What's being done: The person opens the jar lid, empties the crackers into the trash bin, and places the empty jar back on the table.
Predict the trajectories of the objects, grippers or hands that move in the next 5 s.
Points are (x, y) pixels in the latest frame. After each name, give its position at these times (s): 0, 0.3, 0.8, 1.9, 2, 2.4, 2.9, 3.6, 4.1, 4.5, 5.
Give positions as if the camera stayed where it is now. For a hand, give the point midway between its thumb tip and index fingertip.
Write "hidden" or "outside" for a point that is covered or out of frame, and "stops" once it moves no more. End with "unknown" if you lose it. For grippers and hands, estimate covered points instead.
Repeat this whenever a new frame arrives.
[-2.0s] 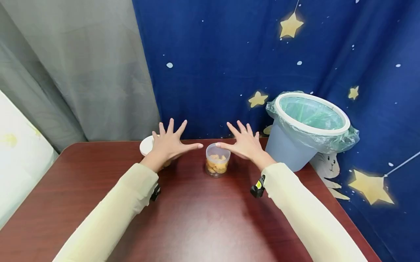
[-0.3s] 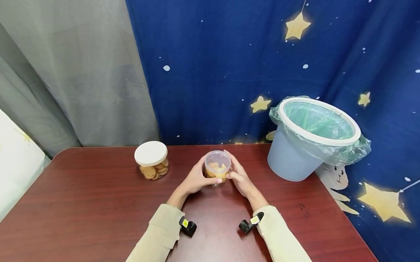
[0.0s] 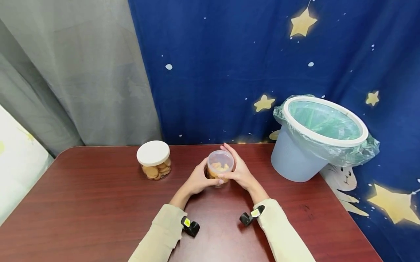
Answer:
right hand: (217, 159) (213, 157) (212, 162) (223, 166) (224, 167) (221, 160) (211, 158) (214, 163) (217, 164) (216, 164) (221, 165)

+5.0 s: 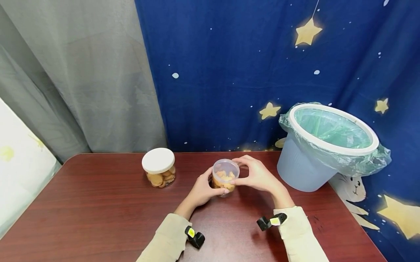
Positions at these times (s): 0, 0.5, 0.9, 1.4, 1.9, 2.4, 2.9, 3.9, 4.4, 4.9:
right hand: (226, 173) (225, 168) (218, 168) (214, 169) (224, 168) (228, 167) (223, 168) (219, 171) (220, 172) (217, 168)

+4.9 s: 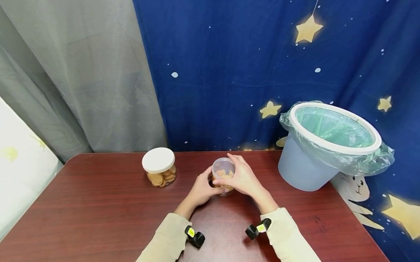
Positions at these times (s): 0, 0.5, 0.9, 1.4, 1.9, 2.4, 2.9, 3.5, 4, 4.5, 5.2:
right hand: (217, 168) (222, 169) (225, 170) (222, 170) (217, 167) (221, 169) (226, 170) (216, 168) (219, 169) stops

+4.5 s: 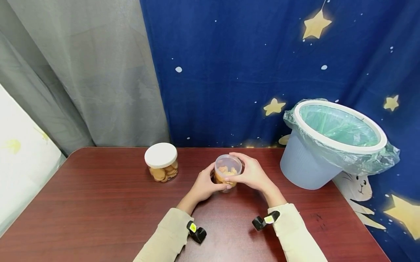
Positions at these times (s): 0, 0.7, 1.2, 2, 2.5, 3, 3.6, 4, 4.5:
translucent round lid: (228, 165) (228, 165) (228, 165) (227, 165) (227, 163) (238, 158) (253, 160) (251, 166) (250, 169)
right hand: (223, 167) (223, 166) (229, 168) (218, 164) (218, 162) (230, 155) (246, 157) (244, 164) (243, 167)

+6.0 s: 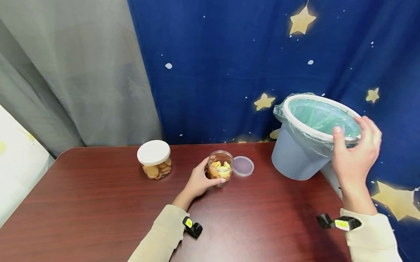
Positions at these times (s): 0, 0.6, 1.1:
clear plastic jar: (220, 168) (222, 163) (247, 116)
small yellow crackers: (220, 170) (221, 165) (244, 121)
left hand: (216, 167) (218, 162) (242, 119)
right hand: (342, 123) (357, 130) (351, 131)

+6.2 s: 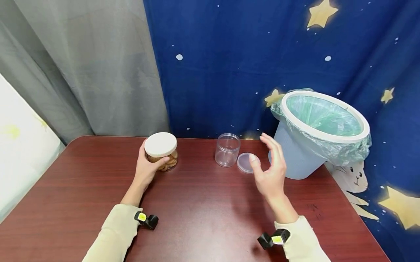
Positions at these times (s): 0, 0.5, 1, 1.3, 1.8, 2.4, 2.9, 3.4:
white-lidded cookie jar: (162, 151) (165, 153) (185, 162) (196, 165) (212, 173) stops
left hand: (153, 148) (160, 150) (181, 160) (193, 164) (210, 174) stops
right hand: (252, 145) (217, 151) (206, 156) (210, 155) (208, 157) (209, 167) (210, 166) (215, 168)

